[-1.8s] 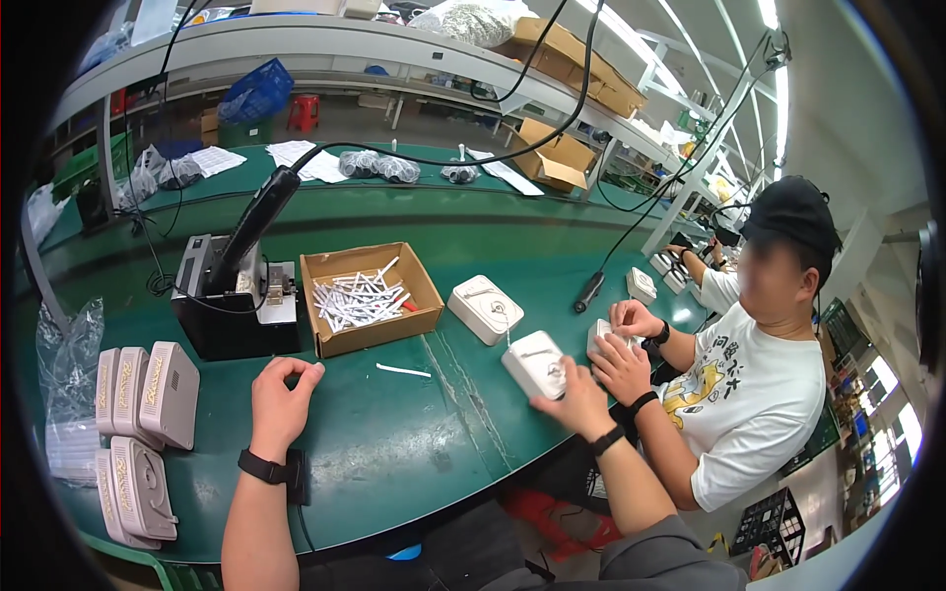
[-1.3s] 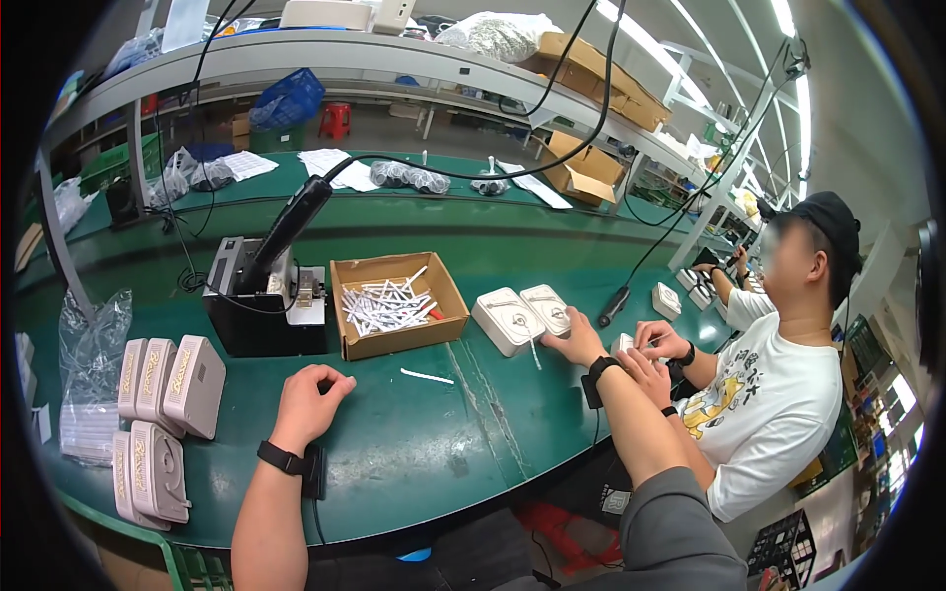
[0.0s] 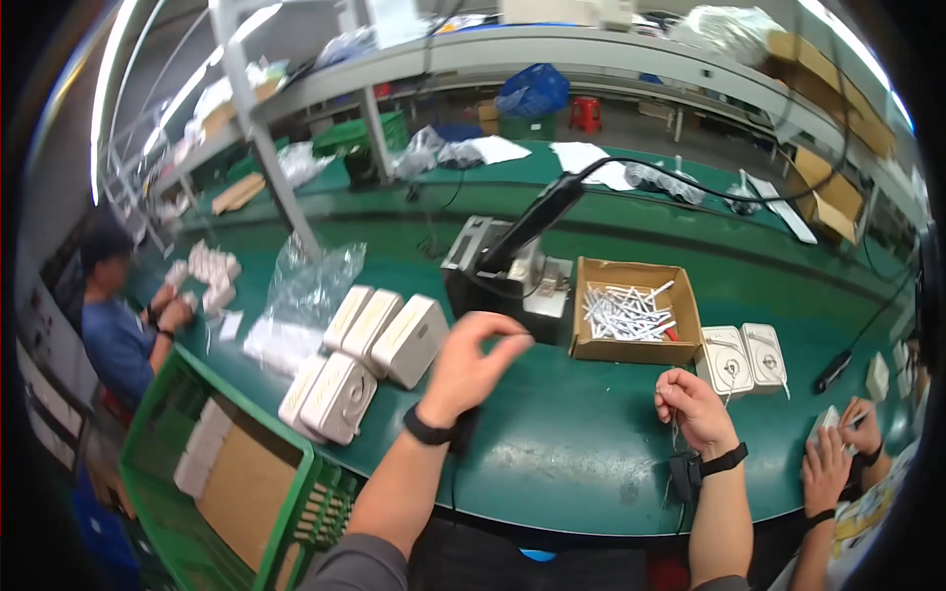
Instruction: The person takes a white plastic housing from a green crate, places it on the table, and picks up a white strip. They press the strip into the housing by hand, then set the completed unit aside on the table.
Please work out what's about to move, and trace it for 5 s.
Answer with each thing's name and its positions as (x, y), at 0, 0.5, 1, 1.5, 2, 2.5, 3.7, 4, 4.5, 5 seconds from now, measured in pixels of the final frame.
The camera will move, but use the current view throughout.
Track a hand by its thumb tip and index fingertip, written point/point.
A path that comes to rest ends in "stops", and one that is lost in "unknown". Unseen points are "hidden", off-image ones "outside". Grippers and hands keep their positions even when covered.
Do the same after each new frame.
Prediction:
white plastic housing: (411, 340) (411, 335) (596, 426) (618, 416) (601, 435) stops
thin white strip: (674, 427) (671, 424) (668, 405) (665, 405) (646, 388) (636, 394) (642, 402) (639, 414) (636, 403) (634, 407)
left hand: (520, 342)/(514, 332) (403, 352)/(394, 310) (573, 462)/(608, 433) (596, 432)/(610, 396) (593, 423)/(601, 410) (589, 408)/(586, 405) (589, 422)/(596, 417) (592, 420)/(593, 415) (598, 410)/(597, 405) (599, 415)/(601, 408)
right hand: (662, 380)/(659, 384) (657, 374)/(651, 373) (659, 367)/(652, 361) (657, 377)/(652, 370) (645, 389)/(641, 380) (635, 396)/(633, 386) (634, 405)/(634, 394) (625, 418)/(627, 408) stops

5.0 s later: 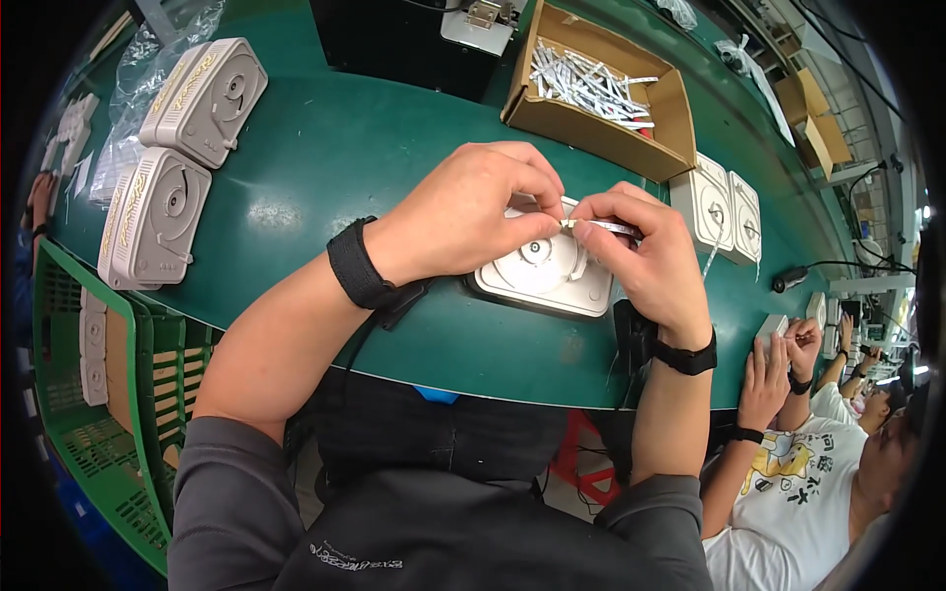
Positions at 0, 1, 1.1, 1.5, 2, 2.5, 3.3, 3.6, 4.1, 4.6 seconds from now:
left hand: (546, 226)/(550, 215) (559, 228)/(557, 226) (559, 225)/(556, 225) (559, 216)/(553, 221) (561, 219)/(555, 226) (555, 182)/(548, 171) (527, 234)/(536, 218) (531, 234)/(534, 223) (541, 230)/(541, 220) (547, 231)/(548, 219)

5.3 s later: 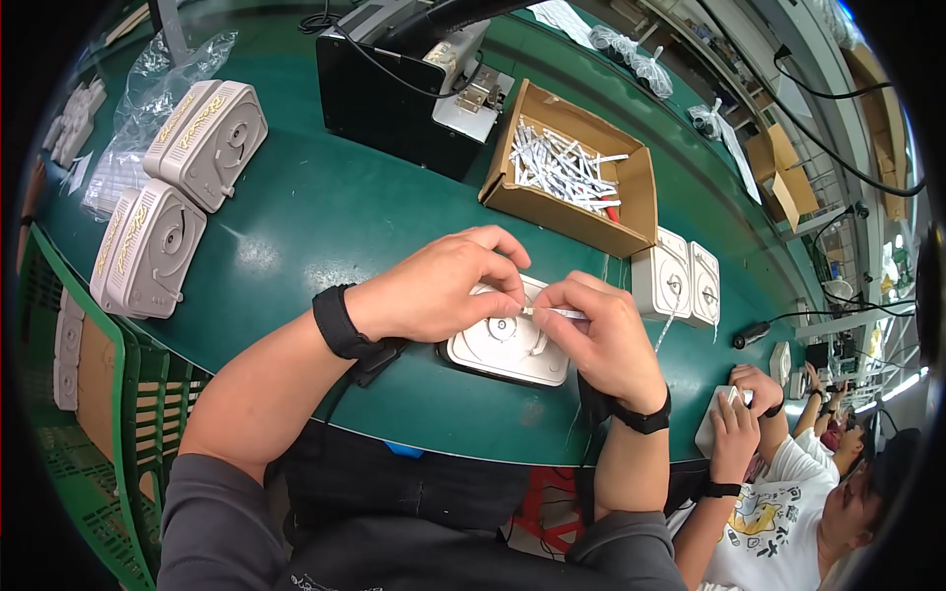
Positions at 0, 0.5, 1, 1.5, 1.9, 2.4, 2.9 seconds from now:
thin white strip: (559, 313) (557, 319) (546, 313) (548, 314) (542, 318) (540, 318) hidden
left hand: (513, 312)/(508, 304) (517, 313)/(511, 306) (518, 311)/(512, 305) (525, 313)/(521, 305) (519, 310)/(517, 309) (517, 311)/(513, 306) (490, 251)/(495, 240)
right hand: (540, 316)/(540, 307) (538, 317)/(539, 307) (540, 316)/(538, 321) (539, 320)/(534, 331) (537, 327)/(537, 324) (531, 326)/(533, 319) (497, 376)/(517, 293)

